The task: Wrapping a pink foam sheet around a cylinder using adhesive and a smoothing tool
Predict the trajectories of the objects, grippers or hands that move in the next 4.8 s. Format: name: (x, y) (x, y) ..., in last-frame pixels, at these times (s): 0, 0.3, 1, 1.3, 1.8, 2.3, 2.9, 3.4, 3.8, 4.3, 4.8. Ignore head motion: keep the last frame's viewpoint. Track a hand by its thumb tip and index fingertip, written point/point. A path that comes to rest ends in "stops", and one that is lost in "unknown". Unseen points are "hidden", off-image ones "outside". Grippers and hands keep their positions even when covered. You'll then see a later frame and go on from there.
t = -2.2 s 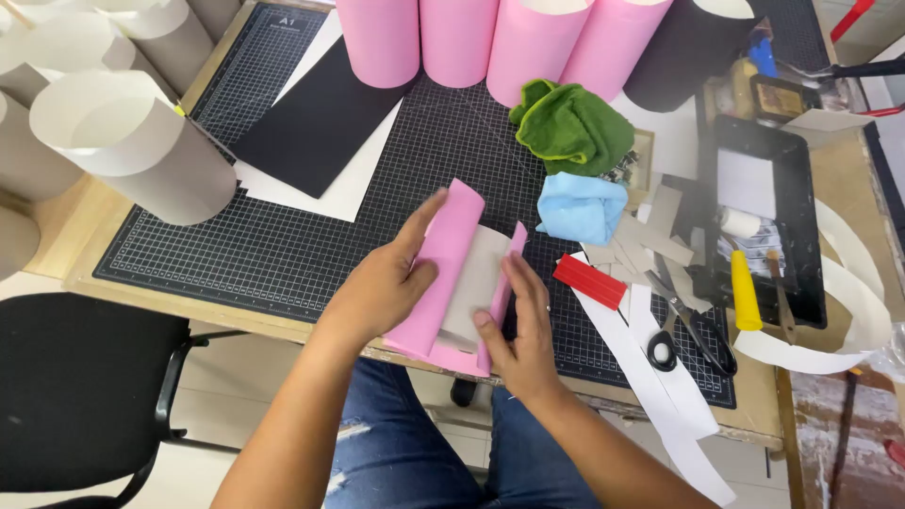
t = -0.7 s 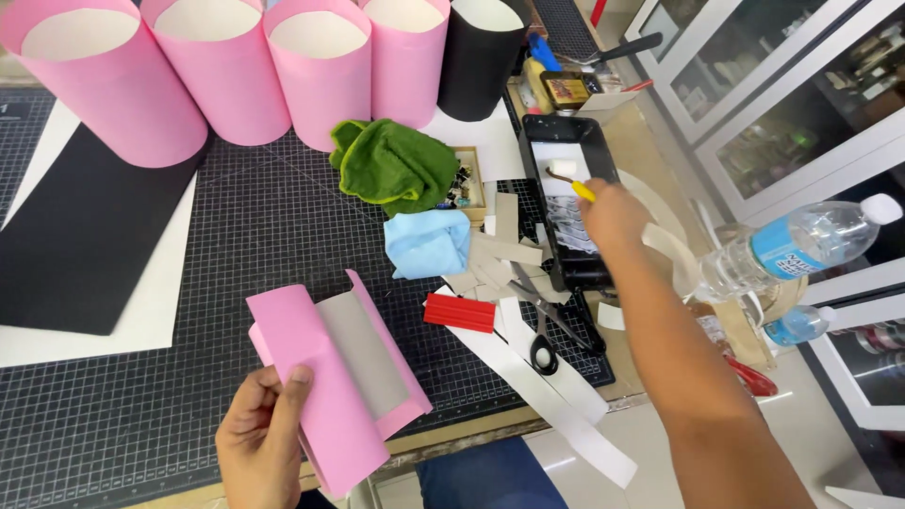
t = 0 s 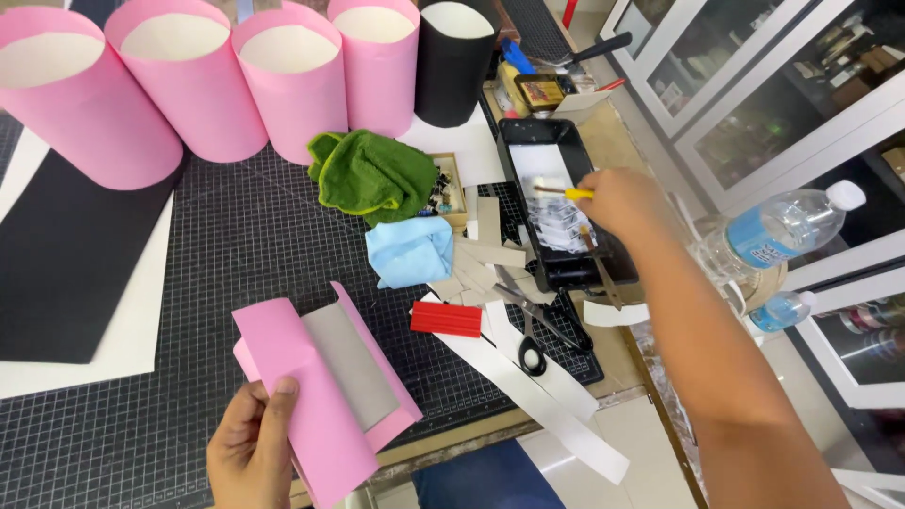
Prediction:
cardboard cylinder partly wrapped in pink sheet: (325, 387) (329, 384) (327, 389) (323, 396) (329, 389) (339, 386) (343, 373) (341, 371) (336, 376) stops
yellow-handled glue roller: (570, 192) (570, 192) (574, 206) (423, 317) (389, 415) (339, 373) (368, 400) (407, 400) (397, 375) (385, 377) (355, 372)
left hand: (283, 384)/(294, 408) (288, 384)/(300, 392) (287, 386)/(296, 395) (280, 392)/(293, 404) (286, 394)/(293, 416) (306, 380)/(309, 409) (308, 372)/(319, 389) (304, 375)/(318, 393) (296, 381)/(292, 420) (294, 392)/(299, 416) (290, 393)/(305, 401)
right hand: (582, 201)/(581, 198) (581, 205)/(583, 203) (589, 211)/(590, 200) (484, 326)/(464, 286) (456, 411)/(428, 377) (403, 358)/(382, 333) (442, 386)/(421, 372) (479, 388)/(456, 370) (462, 367)/(440, 337) (449, 365)/(430, 334) (421, 354)/(401, 331)

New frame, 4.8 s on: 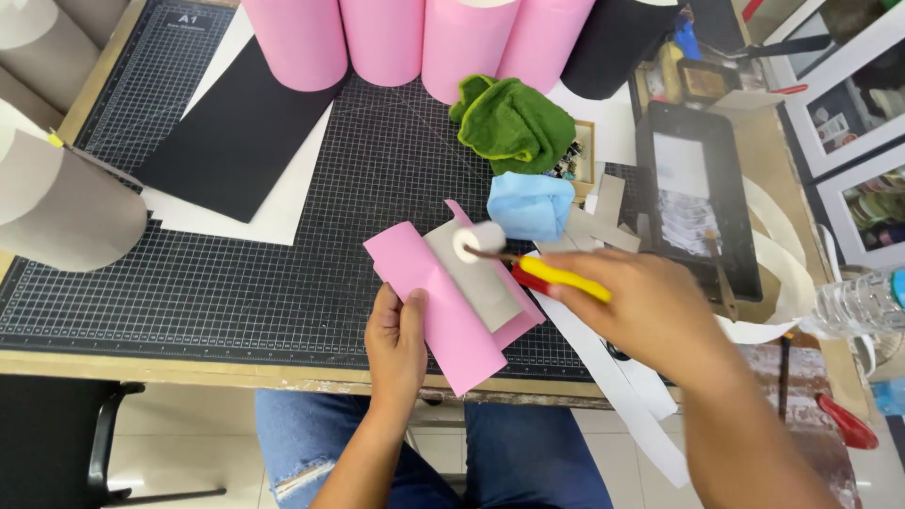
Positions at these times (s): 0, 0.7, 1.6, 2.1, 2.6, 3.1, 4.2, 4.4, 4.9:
cardboard cylinder partly wrapped in pink sheet: (452, 294) (451, 296) (448, 292) (443, 290) (440, 292) (444, 296) (434, 294) (440, 295) (442, 294)
yellow-handled glue roller: (529, 264) (537, 271) (574, 320) (596, 334) (586, 338) (505, 243) (586, 359) (599, 336) (540, 291)
left hand: (413, 292)/(422, 304) (412, 296)/(421, 302) (408, 293)/(413, 307) (404, 293)/(415, 300) (401, 295)/(411, 298) stops
right hand: (555, 285)/(538, 261) (564, 294)/(547, 268) (613, 355)/(588, 316) (638, 367)/(608, 327) (631, 378)/(603, 330) (525, 269)/(514, 237) (633, 400)/(602, 343) (647, 388)/(624, 328) (569, 327)/(552, 284)

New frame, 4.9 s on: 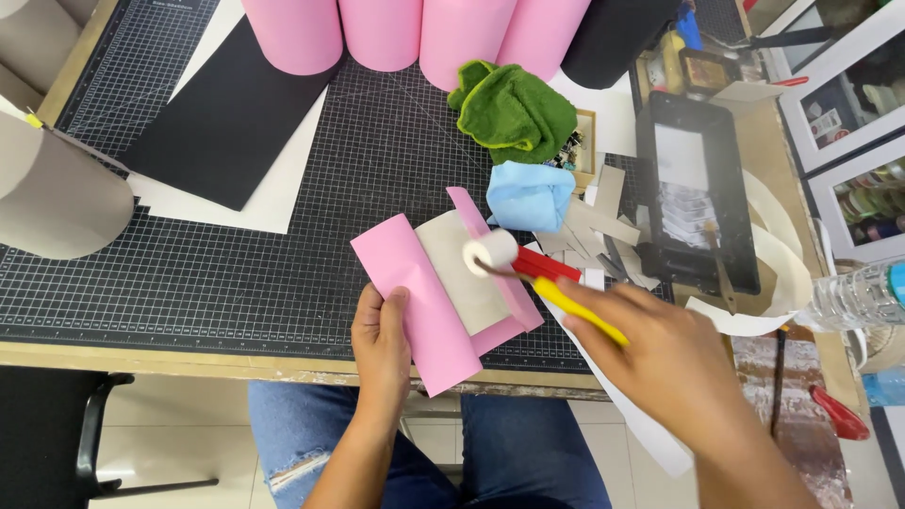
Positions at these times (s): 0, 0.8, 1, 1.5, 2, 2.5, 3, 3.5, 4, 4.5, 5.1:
cardboard cylinder partly wrapped in pink sheet: (443, 288) (441, 285) (445, 286) (450, 286) (452, 282) (461, 277) (468, 271) (470, 271) (470, 273) (470, 270) (432, 274)
yellow-handled glue roller: (544, 287) (579, 339) (533, 270) (508, 244) (541, 307) (531, 287) (580, 319) (577, 311) (559, 282) (619, 332) (688, 252)
left hand: (396, 292)/(406, 294) (395, 290)/(405, 289) (397, 291)/(408, 295) (402, 290)/(412, 292) (411, 284)/(421, 288) (429, 278)/(440, 278) (439, 270)/(449, 274) (440, 270)/(449, 276) (439, 272)/(450, 274) (438, 270)/(448, 274) (400, 262)/(395, 289)
right hand: (574, 323)/(557, 279) (626, 384)/(596, 326) (563, 305)/(544, 266) (535, 275)/(527, 239) (569, 344)/(554, 306) (556, 322)/(537, 283) (616, 359)/(595, 316) (609, 354)/(590, 309) (588, 317)/(568, 281) (668, 371)/(642, 326) (699, 260)/(705, 250)

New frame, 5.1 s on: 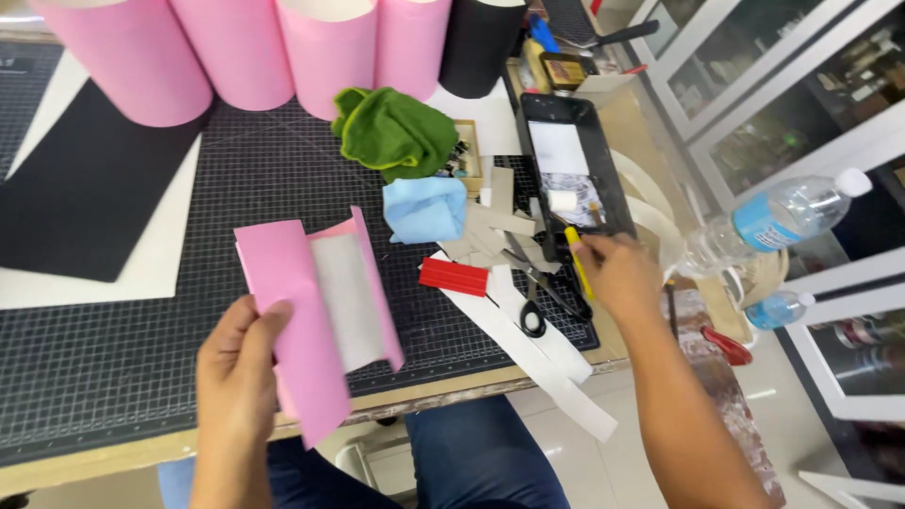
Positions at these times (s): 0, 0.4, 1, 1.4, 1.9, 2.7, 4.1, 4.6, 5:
cardboard cylinder partly wrapped in pink sheet: (318, 314) (349, 309) (349, 304) (346, 309) (350, 313) (345, 309) stops
wooden-handled glue brush: (598, 221) (608, 238) (605, 184) (609, 208) (405, 293) (406, 220) (410, 334) (405, 323) (400, 258)
left hand: (281, 309)/(279, 338) (317, 276)/(315, 315) (327, 276)/(314, 315) (322, 290)/(331, 296) (317, 291)/(326, 299) (310, 286)/(321, 297) (303, 288)/(312, 299) stops
right hand: (581, 244)/(587, 233) (606, 276)/(617, 258) (611, 179)/(610, 186) (625, 197)/(621, 212) (420, 301)/(415, 301) (426, 210)/(424, 218) (446, 331)/(434, 340) (443, 312)/(432, 317) (429, 248)/(425, 252)

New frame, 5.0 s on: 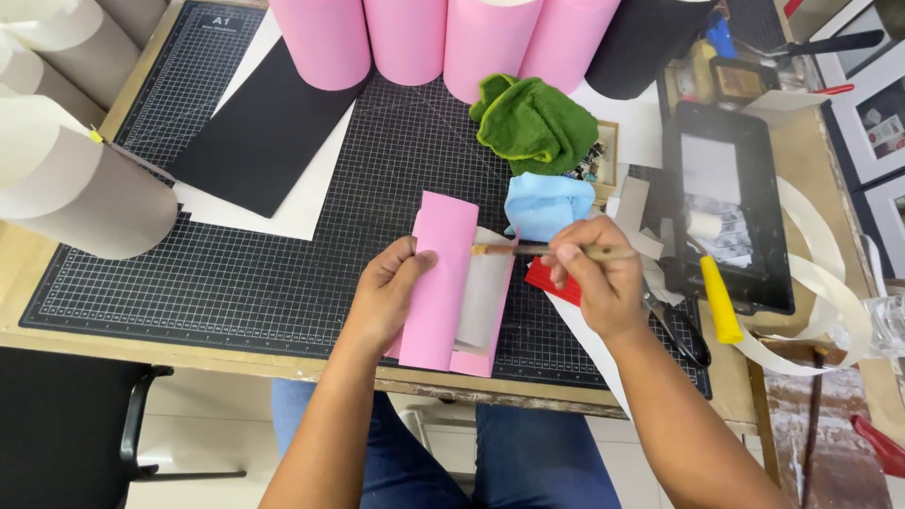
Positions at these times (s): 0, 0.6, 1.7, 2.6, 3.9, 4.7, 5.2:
wooden-handled glue brush: (549, 250) (526, 364) (550, 345) (572, 339) (580, 270) (580, 275) (585, 269)
left hand: (427, 256)/(432, 268) (430, 252)/(409, 272) (432, 254)/(434, 266) (426, 254)/(415, 272) (415, 251)/(416, 263) stops
right hand: (566, 245)/(559, 249) (530, 378)/(519, 371) (567, 345)/(555, 351) (586, 346)/(575, 345) (602, 260)/(588, 269) (597, 271)/(587, 276) (604, 267)/(591, 270)

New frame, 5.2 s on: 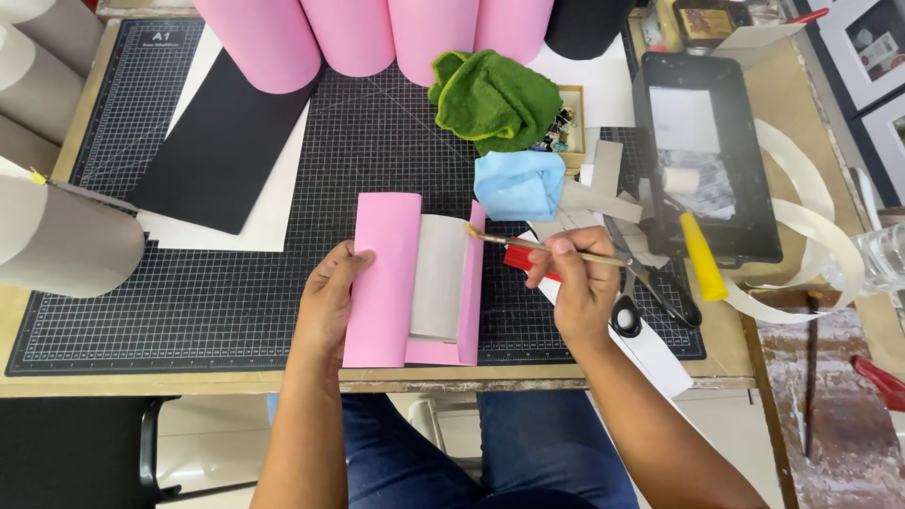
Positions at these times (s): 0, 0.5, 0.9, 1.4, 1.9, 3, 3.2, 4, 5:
cardboard cylinder partly wrapped in pink sheet: (414, 280) (413, 280) (414, 279) (417, 278) (420, 280) (407, 295) (383, 312) (414, 306) (386, 285)
wooden-handled glue brush: (544, 247) (546, 266) (543, 266) (523, 259) (526, 283) (811, 267) (762, 238) (726, 256) hidden
light blue cloth: (519, 185) (519, 185) (519, 185) (519, 185) (519, 185) (519, 185) (519, 185) (517, 186) (594, 256)
left hand: (371, 252)/(373, 264) (369, 252)/(373, 263) (370, 252)/(373, 264) (373, 253)/(376, 265) (380, 256)/(373, 270) (364, 281)/(364, 296) (342, 319)/(351, 322) (373, 357)/(359, 322) (367, 322)/(358, 297)
right hand: (563, 243)/(551, 247) (568, 255)/(557, 263) (557, 251)/(543, 265) (530, 248)/(519, 261) (530, 282)/(522, 284) (806, 232)/(809, 235) (750, 217)/(758, 216) (546, 175)/(580, 152) (664, 214)/(663, 199)

